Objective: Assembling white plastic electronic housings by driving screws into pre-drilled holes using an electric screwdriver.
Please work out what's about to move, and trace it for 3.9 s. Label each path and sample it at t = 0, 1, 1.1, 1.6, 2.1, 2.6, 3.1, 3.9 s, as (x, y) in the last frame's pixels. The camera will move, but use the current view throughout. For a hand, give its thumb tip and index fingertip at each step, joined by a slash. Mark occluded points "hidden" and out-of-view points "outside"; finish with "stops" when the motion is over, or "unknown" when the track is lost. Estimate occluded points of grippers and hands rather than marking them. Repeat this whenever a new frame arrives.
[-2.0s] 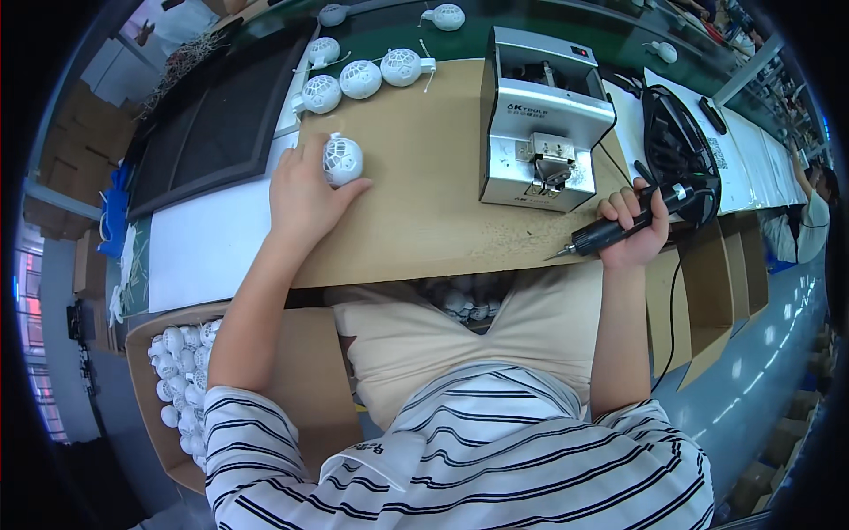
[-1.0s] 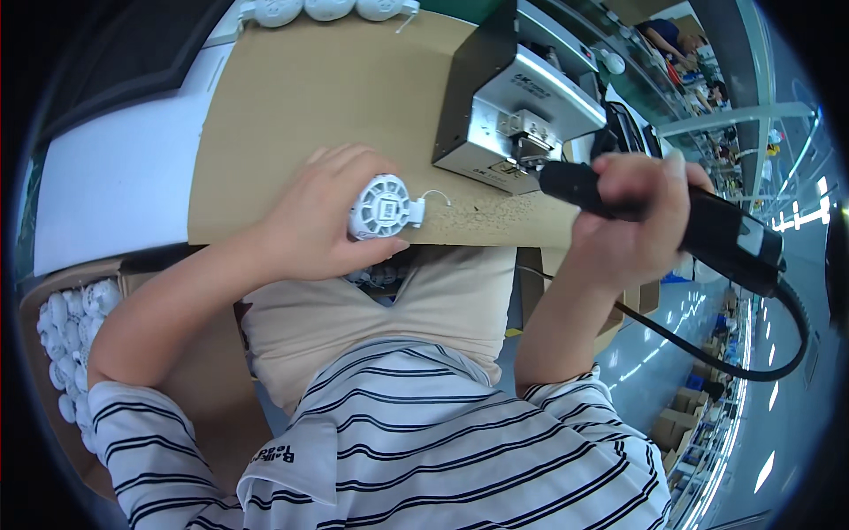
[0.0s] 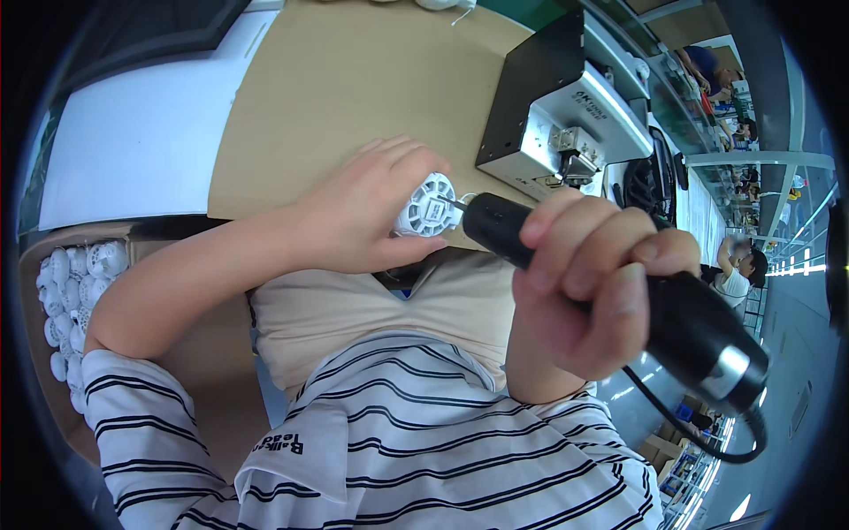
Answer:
black electric screwdriver: (610, 281) (658, 307) (625, 320) (590, 308) (600, 330) (628, 338) (613, 252) (588, 225)
left hand: (429, 240)/(447, 187) (411, 191)/(436, 178) (414, 189)/(440, 177) (419, 186)/(442, 176) (422, 182)/(446, 171) (430, 205)/(445, 182) (357, 281)/(361, 254) outside
right hand: (648, 302)/(674, 253) (696, 304)/(734, 266) (668, 325)/(713, 281) (621, 324)/(663, 277) (580, 312)/(641, 282) (652, 351)/(704, 302) (660, 249)/(659, 226) (615, 215)/(612, 195)

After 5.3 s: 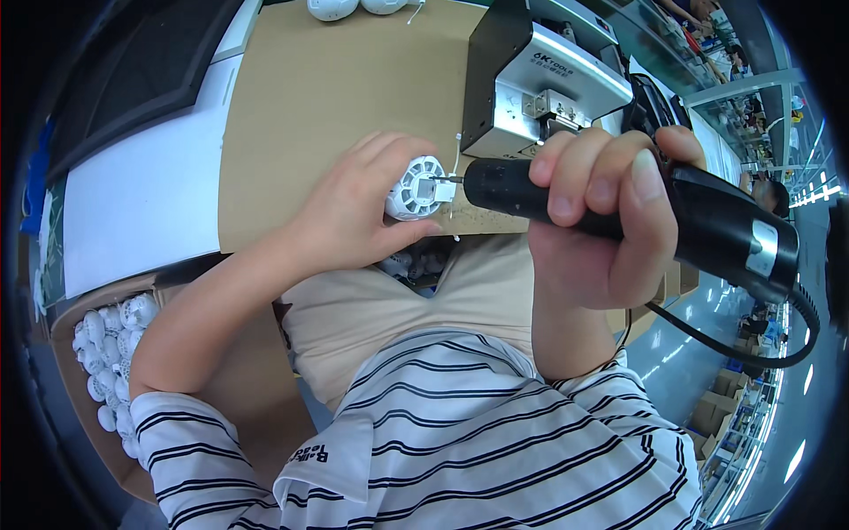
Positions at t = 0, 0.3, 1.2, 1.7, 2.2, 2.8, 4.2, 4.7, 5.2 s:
black electric screwdriver: (624, 209) (608, 206) (686, 211) (595, 238) (599, 228) (639, 211) (626, 197) (598, 189) (597, 184)
white round plastic housing: (417, 188) (420, 186) (412, 188) (409, 189) (420, 179) (422, 260) hidden hidden hidden
white round plastic housing: outside outside outside outside outside outside outside outside (360, 27)
white round plastic housing: outside outside outside outside outside outside outside (268, 25) (249, 70)
left hand: (423, 217)/(435, 157) (425, 216)/(435, 152) (420, 216)/(424, 154) (417, 212)/(425, 156) (429, 205)/(432, 153) (398, 288)/(416, 248) outside outside outside/(285, 7)
right hand: (642, 179)/(675, 105) (624, 173)/(651, 112) (698, 166)/(712, 123) (636, 218)/(666, 149) (625, 211)/(651, 156) (679, 200)/(679, 173) (630, 196)/(622, 192) (627, 172)/(622, 154) (623, 166)/(622, 151)

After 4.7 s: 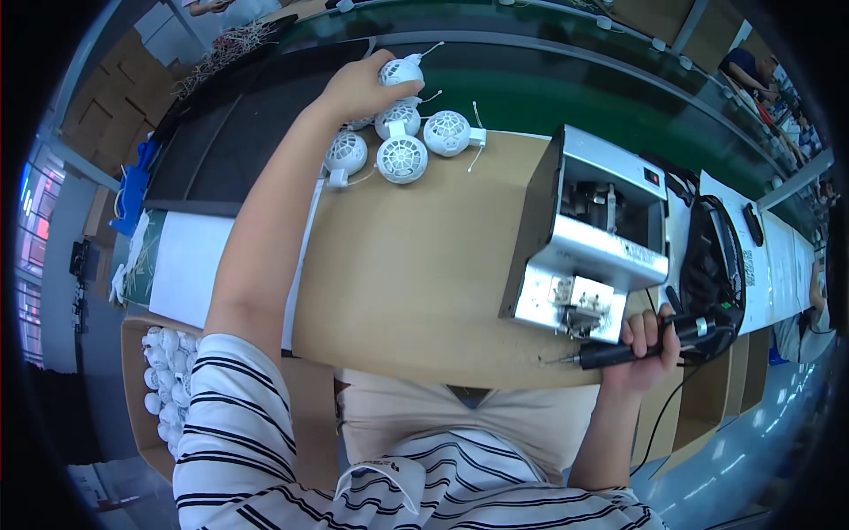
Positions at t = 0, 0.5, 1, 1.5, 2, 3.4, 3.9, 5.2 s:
black electric screwdriver: (637, 344) (638, 338) (637, 335) (640, 342) (678, 441) (498, 468) (641, 467) (498, 460)
white round plastic housing: (358, 119) (351, 135) (344, 153) (389, 285) (446, 350) (457, 361) (457, 353) (464, 353)
white round plastic housing: (401, 76) (382, 130) (383, 157) stops
white round plastic housing: (397, 122) (420, 179) stops
white round plastic housing: (345, 152) (321, 211) stops
left hand: (414, 88)/(391, 72) (401, 132)/(363, 128) (357, 171)/(342, 138) (354, 307)/(402, 233) (438, 374)/(472, 339) (454, 377)/(471, 342) (457, 376)/(473, 331) (461, 374)/(476, 334)
right hand: (670, 326)/(669, 307) (668, 319)/(669, 304) (667, 316)/(666, 302) (678, 319)/(672, 304) (691, 404)/(736, 375) (525, 480)/(527, 466) (661, 467)/(711, 449) (527, 507)/(524, 477)

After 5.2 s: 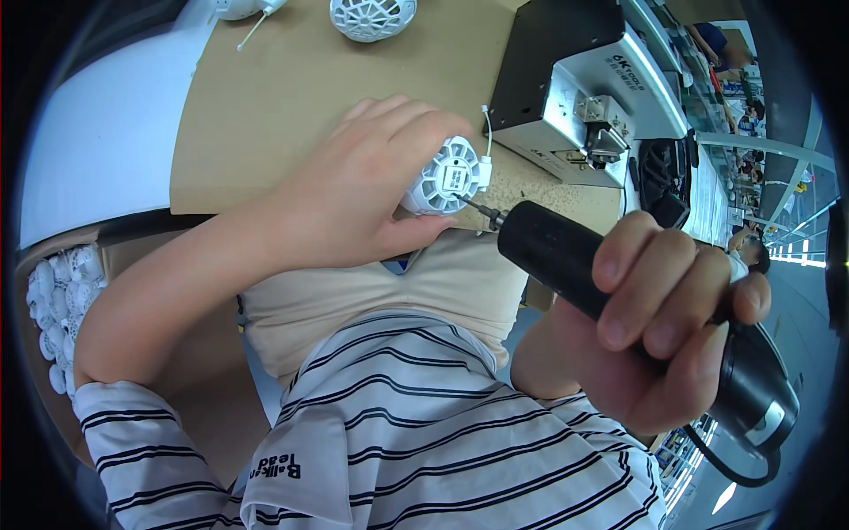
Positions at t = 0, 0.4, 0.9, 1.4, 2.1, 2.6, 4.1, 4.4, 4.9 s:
black electric screwdriver: (643, 307) (621, 279) (678, 314) (600, 188) (597, 189) (724, 281) (658, 299) (655, 298) (664, 284)
white round plastic housing: (371, 13) (371, 13) (371, 13) (371, 13) (368, 3) (403, 142) (414, 156) stops
white round plastic housing: (443, 175) (451, 173) (434, 261) hidden hidden hidden hidden hidden hidden
left hand: (431, 210)/(470, 145) (431, 205)/(468, 138) (418, 269)/(459, 216) (378, 288)/(395, 236) (373, 33)/outside (374, 194)/(420, 105) (394, 199)/(438, 120) stops
right hand: (703, 365)/(769, 300) (698, 344)/(754, 277) (726, 346)/(760, 313) (634, 177)/(639, 163) (630, 177)/(632, 163) (760, 271)/(769, 256) (702, 304)/(774, 247) (700, 314)/(782, 262) (727, 314)/(790, 258)

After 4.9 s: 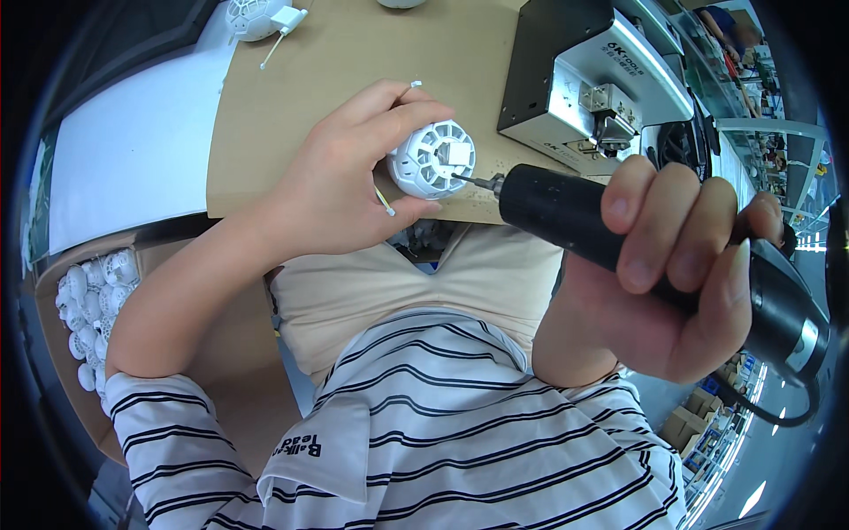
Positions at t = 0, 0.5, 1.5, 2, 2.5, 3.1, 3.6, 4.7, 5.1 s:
black electric screwdriver: (657, 258) (767, 212) (667, 307) (644, 297) (640, 277) (755, 286) (732, 295) (684, 291) (701, 250)
white round plastic housing: (432, 159) (420, 171) (423, 167) (430, 171) (435, 169) (426, 172) (425, 171) (434, 173) (424, 315)
left hand: (415, 198)/(450, 121) (417, 208)/(447, 135) (416, 203)/(447, 131) (423, 203)/(455, 136) (428, 200)/(461, 135) (419, 206)/(444, 168) (413, 204)/(410, 185) (425, 207)/(424, 185) (411, 314)/(427, 295)
right hand: (729, 286)/(784, 217) (793, 177)/(801, 183) (716, 320)/(794, 266) (697, 324)/(772, 260) (686, 296)/(759, 216) (773, 264)/(806, 260) (752, 269)/(795, 232) (645, 258)/(733, 162) (746, 267)/(769, 224)

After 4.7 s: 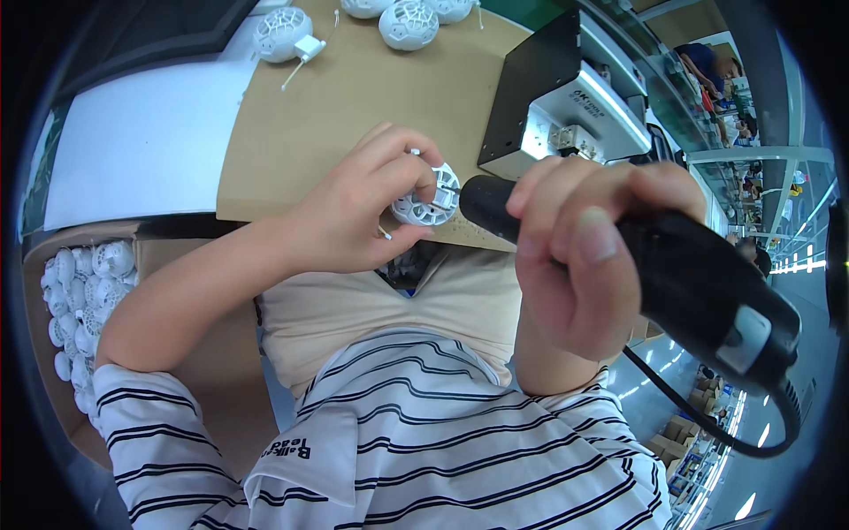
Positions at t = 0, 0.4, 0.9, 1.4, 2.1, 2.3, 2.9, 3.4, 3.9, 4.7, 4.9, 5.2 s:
black electric screwdriver: (624, 258) (659, 259) (591, 222) (547, 210) (554, 202) (562, 213) (557, 220) (574, 210) (536, 210) (592, 203) (573, 175) (584, 216)
white round plastic housing: (426, 193) (408, 324) (371, 266) hidden hidden hidden hidden hidden hidden hidden hidden hidden
left hand: (415, 223)/(418, 202) (395, 323)/(412, 305) (390, 264)/(363, 259) (407, 240)/(392, 231) (388, 196)/(395, 204) (424, 184)/(435, 188) (358, 208)/(350, 184) (336, 177)/(333, 156) (330, 173)/(321, 160) (371, 250)/(360, 240) (342, 219)/(333, 210) (304, 107)/(364, 83)
right hand: (594, 242)/(646, 162) (702, 271)/(720, 231) (625, 212)/(630, 199) (623, 186)/(620, 188) (608, 169)/(603, 177) (618, 179)/(614, 183) (622, 214)/(619, 214) (612, 192)/(612, 186) (576, 215)/(573, 209) (611, 166)/(604, 160) (598, 150)/(591, 138) (609, 200)/(605, 182)

